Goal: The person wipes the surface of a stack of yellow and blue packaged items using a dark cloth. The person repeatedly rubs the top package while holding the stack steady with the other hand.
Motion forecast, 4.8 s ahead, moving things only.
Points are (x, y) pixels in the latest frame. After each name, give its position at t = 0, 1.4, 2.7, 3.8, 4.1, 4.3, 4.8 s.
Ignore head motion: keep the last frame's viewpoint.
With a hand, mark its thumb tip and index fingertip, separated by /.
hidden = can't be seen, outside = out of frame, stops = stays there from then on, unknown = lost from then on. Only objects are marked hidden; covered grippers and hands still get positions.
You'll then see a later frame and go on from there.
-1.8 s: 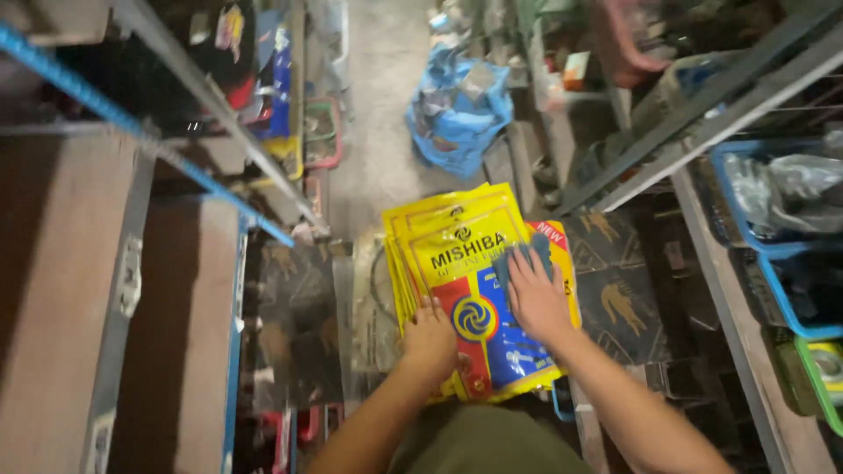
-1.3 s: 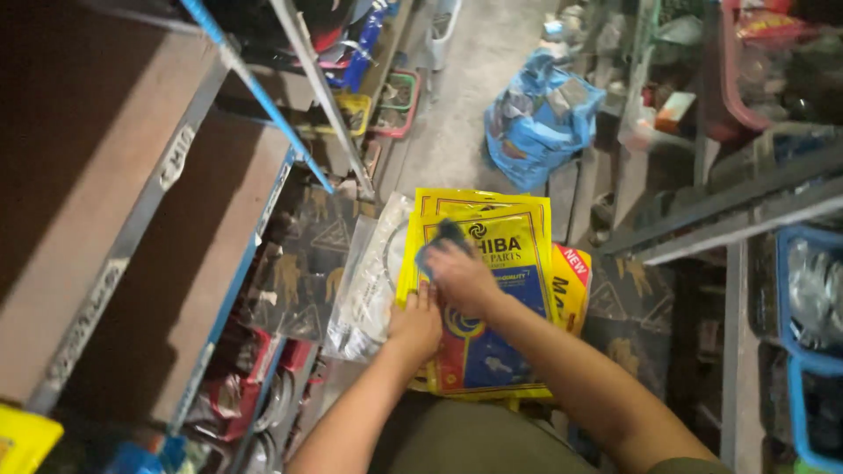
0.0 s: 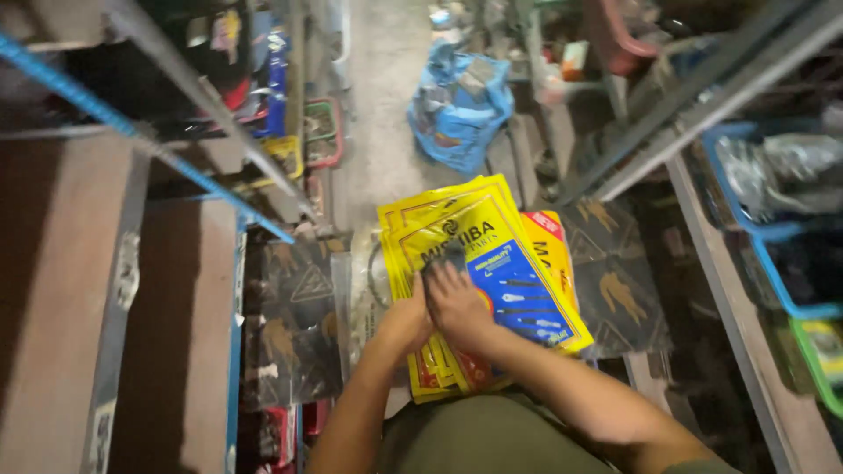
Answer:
dark blue-grey cloth: (443, 267) (440, 218) (504, 284) (504, 230) (453, 203) (411, 243) (429, 209)
yellow and blue Mishiba package: (490, 287) (478, 288) (471, 281) (476, 288) (475, 285) (475, 285) (469, 291)
left hand: (422, 315)/(413, 274) (449, 324)/(439, 302) (453, 313)/(453, 322) (473, 336)/(443, 302) stops
right hand: (427, 309)/(427, 278) (436, 251)/(426, 229) (485, 314)/(487, 288) (490, 257)/(495, 230) (448, 235)/(443, 207) (414, 278)/(401, 264) (422, 231)/(419, 214)

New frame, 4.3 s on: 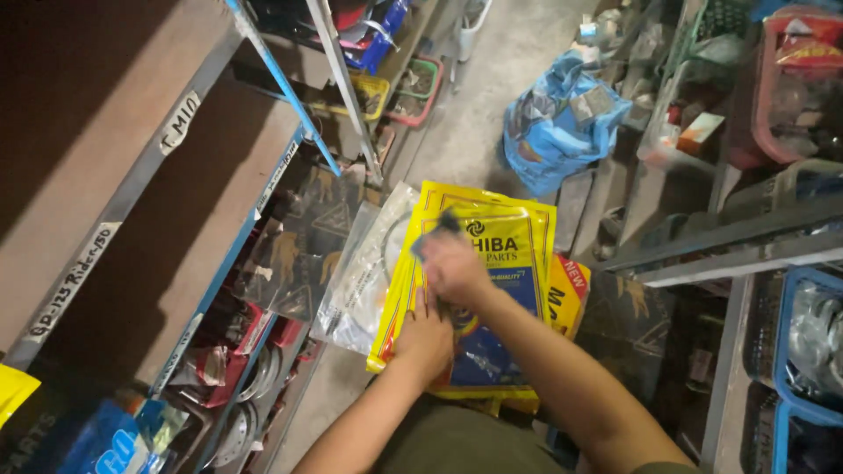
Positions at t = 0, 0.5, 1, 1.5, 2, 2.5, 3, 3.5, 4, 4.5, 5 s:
dark blue-grey cloth: (437, 234) (470, 212) (481, 290) (500, 366) (519, 253) (408, 263) (491, 235) (480, 366) (529, 358) hidden hidden
yellow and blue Mishiba package: (474, 303) (464, 304) (462, 309) (464, 308) (455, 319) (465, 315) (465, 327) (467, 320) (467, 294) (371, 250) outside
left hand: (453, 339)/(439, 305) (450, 344)/(435, 302) (435, 320)/(431, 323) (432, 332)/(440, 306) (436, 346)/(428, 303) (440, 338)/(428, 312) (443, 352)/(425, 329) (424, 317)/(412, 280) (427, 277)/(425, 253) (304, 260)/(309, 233) outside
right hand: (423, 267)/(419, 248) (453, 228)/(459, 212) (455, 316)/(466, 293) (470, 389)/(490, 365) (502, 273)/(511, 247) (404, 298)/(396, 286) (476, 252)/(478, 230) (462, 410)/(456, 382) (522, 373)/(534, 351) (478, 314)/(484, 287) (213, 233)/(204, 209)

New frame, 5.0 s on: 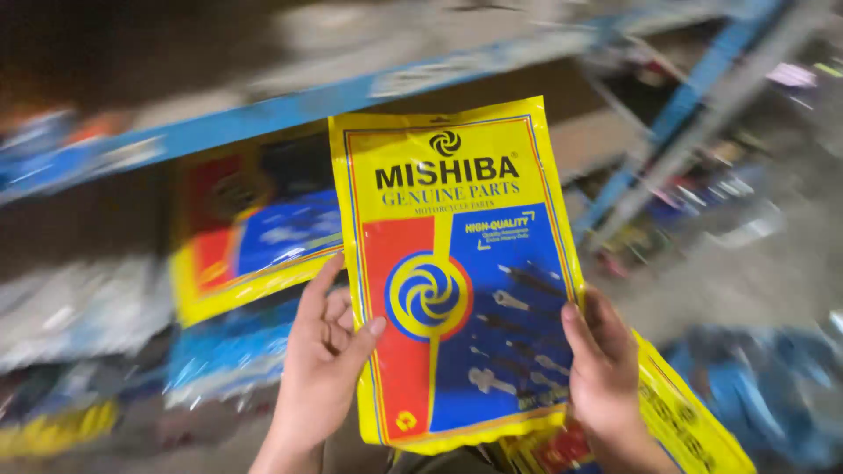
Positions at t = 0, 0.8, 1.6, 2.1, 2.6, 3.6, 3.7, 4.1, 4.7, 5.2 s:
dark blue-grey cloth: hidden hidden hidden hidden outside (607, 341) (587, 332) (648, 380) (607, 427) (557, 461)
yellow and blue Mishiba package: (454, 274) (279, 222) stops
yellow and blue Mishiba package: (665, 415) (665, 415) (665, 415) (665, 415) (595, 429) (579, 429) (581, 426) (579, 435) (583, 430) (595, 433)
left hand: (379, 325)/(347, 258) (265, 362)/(254, 319) (272, 324)/(260, 301) (524, 307)/(528, 290) (567, 410)/(580, 374) (547, 402)/(559, 379) (546, 399)/(554, 378) (548, 404)/(562, 383) (557, 394)/(564, 378) (554, 387)/(570, 371)
right hand: (568, 315)/(562, 288) (399, 287)/(355, 270) (366, 282)/(352, 255) (521, 316)/(527, 286) (595, 465)/(627, 464) (582, 348)/(589, 335) (557, 341)/(569, 326) (633, 377)/(650, 371) (571, 418)/(605, 410) (522, 471)/(547, 446)

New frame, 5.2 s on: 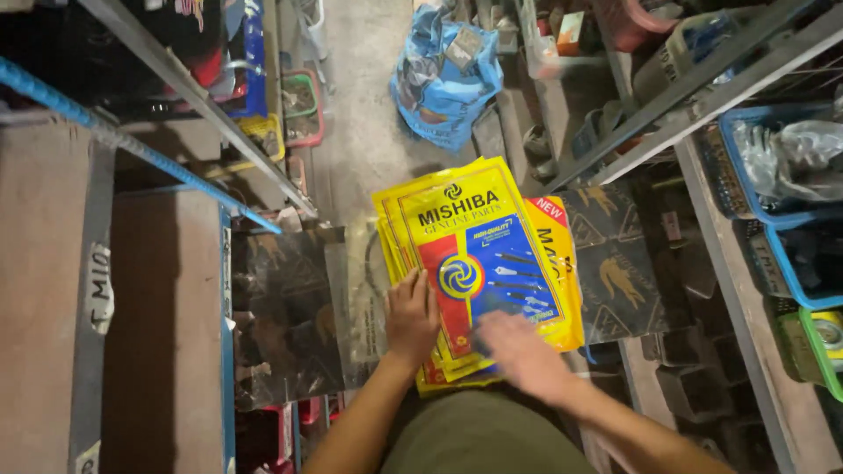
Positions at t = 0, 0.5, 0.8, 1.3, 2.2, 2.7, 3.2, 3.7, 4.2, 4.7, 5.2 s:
dark blue-grey cloth: (493, 323) (518, 241) (457, 207) (448, 312) (516, 226) (476, 311) (531, 247) (450, 193) (412, 239) (500, 210) (463, 317)
yellow and blue Mishiba package: (479, 266) (483, 269) (490, 274) (507, 261) (497, 268) (491, 267) (482, 268) (497, 270) (496, 274) (494, 283) (483, 276)
left hand: (434, 294)/(424, 272) (439, 295)/(430, 276) (446, 308)/(424, 287) (477, 342)/(433, 328) (458, 306)/(449, 277) (455, 305)/(443, 277) (450, 312)/(440, 277) (459, 313)/(445, 283) (460, 324)/(447, 294) (447, 315)/(445, 316) (442, 308)/(431, 311)
right hand: (492, 359)/(479, 325) (508, 262)/(506, 236) (456, 230)/(454, 196) (479, 349)/(452, 328) (500, 252)/(512, 221) (473, 351)/(467, 318) (513, 273)/(523, 243) (448, 218)/(440, 191) (423, 262)/(407, 258) (496, 225)/(499, 199) (458, 364)/(445, 329)

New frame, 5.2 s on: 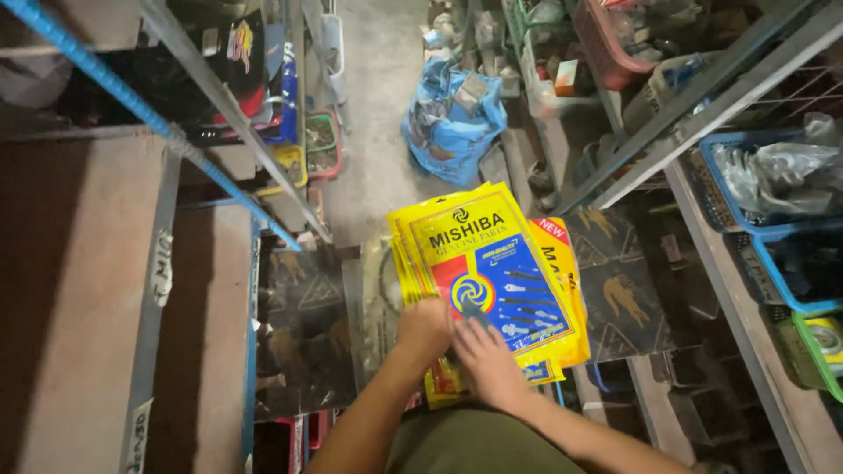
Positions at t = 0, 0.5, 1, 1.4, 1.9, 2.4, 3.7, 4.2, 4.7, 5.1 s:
dark blue-grey cloth: (470, 324) (440, 289) (427, 231) (465, 217) (473, 298) (489, 217) (518, 227) (432, 229) (467, 214) (491, 217)
left hand: (450, 315)/(440, 319) (419, 297)/(411, 276) (452, 338)/(445, 316) (462, 335)/(452, 312) (456, 322)/(455, 320) (456, 315)/(452, 317) (466, 293)/(446, 270) (474, 302)/(441, 285) (475, 304)/(443, 287) (444, 292)/(439, 285)
right hand: (466, 370)/(453, 334) (435, 331)/(426, 315) (425, 252)/(415, 241) (466, 229)/(460, 209) (474, 336)/(458, 316) (479, 239)/(478, 216) (510, 247)/(511, 221) (434, 254)/(420, 242) (464, 227)/(459, 206) (478, 240)/(484, 214)

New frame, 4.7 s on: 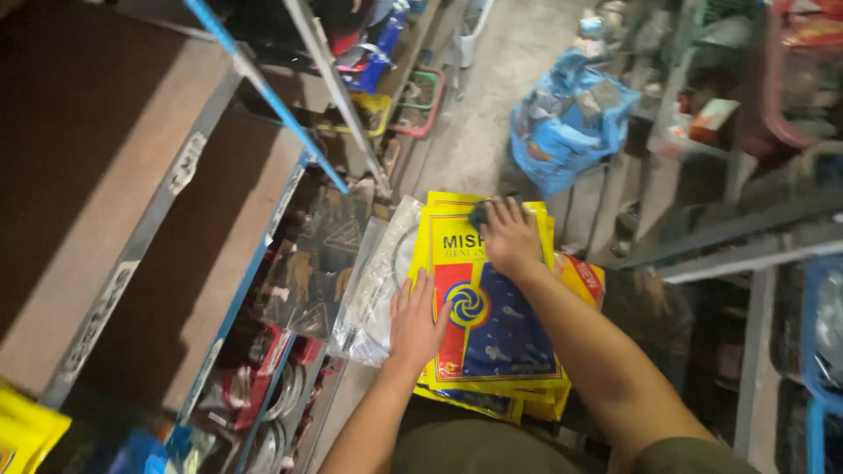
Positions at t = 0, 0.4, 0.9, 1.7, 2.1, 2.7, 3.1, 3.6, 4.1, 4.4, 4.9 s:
dark blue-grey cloth: (490, 213) (513, 227) (444, 312) (486, 234) (449, 213) (517, 213) (476, 266) (477, 342) (535, 262) (479, 222) (451, 205)
yellow and blue Mishiba package: (487, 298) (487, 289) (477, 280) (471, 283) (480, 285) (488, 293) (483, 289) (486, 285) (488, 287) (484, 295) (485, 283)
left hand: (450, 306)/(431, 277) (432, 281)/(434, 272) (425, 270)/(421, 264) (424, 276)/(426, 253) (429, 280)/(427, 258) (434, 284)/(426, 268) (428, 281)/(430, 258) (428, 280)/(428, 256) (433, 281)/(435, 260) (430, 294)/(427, 271) (442, 307)/(429, 283)
right hand: (482, 226)/(485, 203) (489, 244)/(506, 221) (420, 335)/(442, 307) (477, 247)/(479, 222) (436, 230)/(436, 208) (499, 218)/(505, 200) (467, 273)/(474, 248) (456, 366)/(466, 334) (515, 274)/(524, 248) (466, 240)/(465, 217) (441, 225)/(444, 218)

